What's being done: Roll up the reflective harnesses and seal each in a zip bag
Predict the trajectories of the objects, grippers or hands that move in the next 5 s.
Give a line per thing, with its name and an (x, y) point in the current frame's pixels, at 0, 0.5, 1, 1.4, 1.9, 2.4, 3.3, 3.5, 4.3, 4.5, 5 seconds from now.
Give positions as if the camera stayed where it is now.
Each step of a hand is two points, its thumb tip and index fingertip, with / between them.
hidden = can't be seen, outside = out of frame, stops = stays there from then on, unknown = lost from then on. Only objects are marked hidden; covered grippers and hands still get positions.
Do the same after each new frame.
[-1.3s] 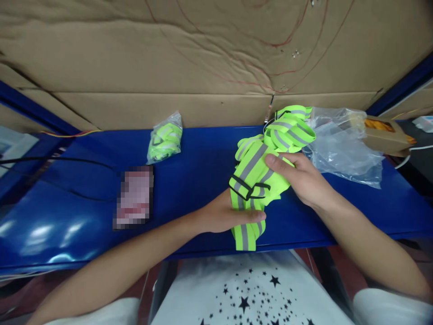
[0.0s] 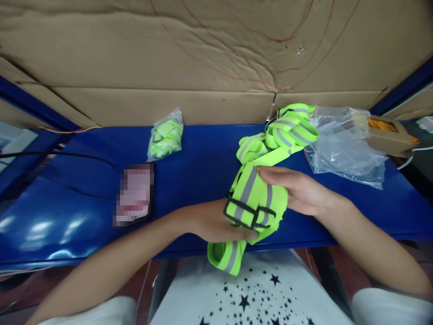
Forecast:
neon green reflective harness: (253, 206) (251, 200) (252, 198) (248, 199) (245, 205) (241, 205) (277, 168) (286, 155) (256, 173) (256, 173) (261, 166)
left hand: (259, 236)/(264, 236) (266, 228)/(271, 227) (272, 223)/(278, 213) (273, 223)/(260, 226) (263, 231)/(268, 233) unknown
right hand: (257, 172)/(245, 180) (258, 164)/(252, 159) (257, 169)/(251, 154) (255, 168)/(246, 161) (248, 168)/(239, 171) (233, 223)/(231, 168) (272, 156)/(291, 116) (284, 149)/(311, 105) (244, 192)/(249, 138) (240, 188)/(251, 136) (250, 185)/(257, 134)

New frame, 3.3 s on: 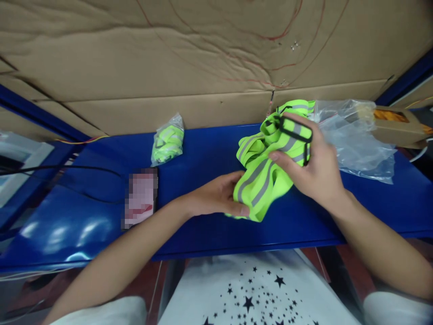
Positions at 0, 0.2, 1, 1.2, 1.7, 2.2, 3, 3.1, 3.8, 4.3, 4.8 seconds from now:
neon green reflective harness: (274, 167) (283, 154) (253, 173) (253, 173) (259, 165) (255, 165) (258, 176) (260, 176) (255, 178) (250, 193) (249, 186)
left hand: (255, 213)/(255, 194) (255, 215)/(258, 189) (268, 209)/(271, 197) (277, 215)/(277, 184) (255, 198)/(259, 186) (254, 210)/(254, 163) (244, 190)/(244, 182) (246, 186)/(246, 180) (271, 211)/(266, 206) (251, 216)/(252, 221) (250, 220)/(262, 215)
right hand: (268, 156)/(286, 114) (280, 148)/(304, 101) (241, 193)/(243, 139) (237, 189)/(245, 136) (247, 185)/(252, 134) (248, 185)/(253, 135) (253, 193)/(257, 137) (253, 191)/(258, 135) (243, 185)/(253, 137) (251, 183)/(237, 180) (243, 181)/(243, 158)

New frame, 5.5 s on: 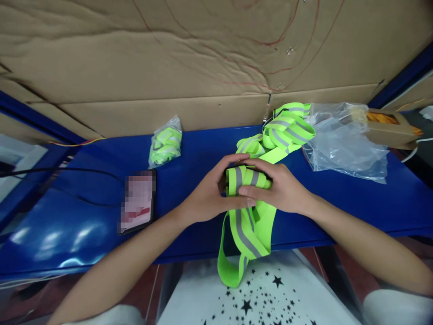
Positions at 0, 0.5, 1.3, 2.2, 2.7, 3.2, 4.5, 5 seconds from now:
neon green reflective harness: (248, 200) (242, 179) (243, 172) (240, 174) (245, 182) (245, 186) (224, 180) (233, 190)
left hand: (256, 202)/(251, 159) (242, 173)/(228, 150) (235, 166)/(228, 150) (230, 160)/(226, 155) (241, 172)/(237, 158) (246, 179)/(239, 156) (210, 155)/(223, 155) (228, 173)/(245, 168)
right hand: (238, 192)/(237, 167) (247, 169)/(250, 150) (249, 170)/(252, 154) (253, 171)/(266, 184) (264, 177)/(257, 184) (247, 186)/(258, 193) (241, 199)/(248, 198) (242, 217)/(237, 185)

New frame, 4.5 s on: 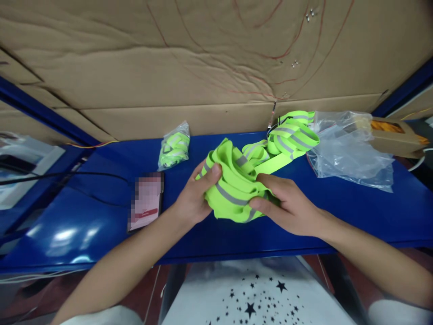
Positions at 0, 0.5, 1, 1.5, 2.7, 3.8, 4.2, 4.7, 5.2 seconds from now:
neon green reflective harness: (232, 183) (240, 193) (245, 186) (246, 182) (247, 177) (237, 170) (245, 177) (251, 219) (258, 193)
left hand: (221, 159)/(231, 160) (237, 177)/(252, 172) (249, 185)/(244, 173) (251, 178)/(246, 169) (244, 165)/(247, 161) (238, 163)/(239, 158) (240, 169)/(248, 166) (241, 208)/(263, 199) unknown
right hand: (249, 202)/(255, 202) (249, 219)/(243, 189) (244, 187)/(250, 188) (250, 194)/(246, 189) (251, 205)/(265, 179) (244, 198)/(240, 196) (255, 176)/(260, 162) (278, 280)/(228, 178) (251, 228)/(256, 171)

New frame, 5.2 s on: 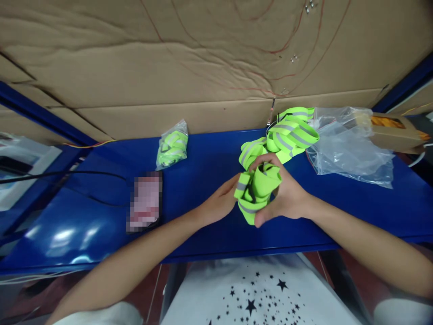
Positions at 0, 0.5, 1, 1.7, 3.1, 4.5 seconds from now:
neon green reflective harness: (257, 191) (249, 175) (254, 188) (272, 215) (237, 167) (244, 174)
clear plastic zip bag: (348, 146) (348, 146) (320, 121) (296, 99) (239, 124) (204, 123)
right hand: (250, 227)/(255, 168) (247, 179)/(252, 157) unknown

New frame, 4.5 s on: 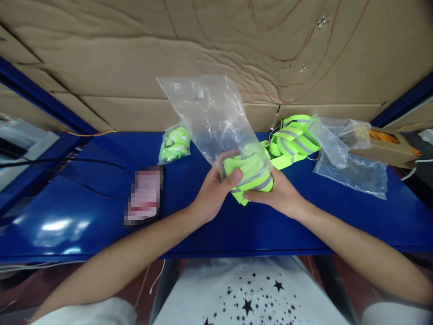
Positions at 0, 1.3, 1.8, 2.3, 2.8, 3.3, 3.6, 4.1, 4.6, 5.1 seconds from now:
neon green reflective harness: (248, 175) (227, 162) (211, 170) (248, 195) (241, 218) (231, 243) (235, 226) (236, 234) (235, 227) (236, 222)
clear plastic zip bag: (215, 122) (205, 150) (220, 169) (245, 194) (240, 215) (231, 238) (235, 224) (235, 230) (234, 226) (235, 220)
left hand: (243, 172)/(240, 154) (250, 177)/(253, 164) (259, 184)/(262, 190) (184, 227)/(277, 260) (246, 209)/(239, 163) (241, 193)/(245, 184) (233, 179)/(234, 166) (230, 191)/(238, 175) (231, 182)/(234, 174) (231, 178)/(236, 179)
right hand: (243, 193)/(246, 165) (259, 177)/(254, 159) (258, 183)/(241, 172) (272, 199)/(268, 191) (263, 208)/(253, 182) (264, 206)/(265, 211) (266, 186)/(262, 184) (261, 190)/(259, 190) (262, 188)/(258, 185) (260, 183)/(256, 184)

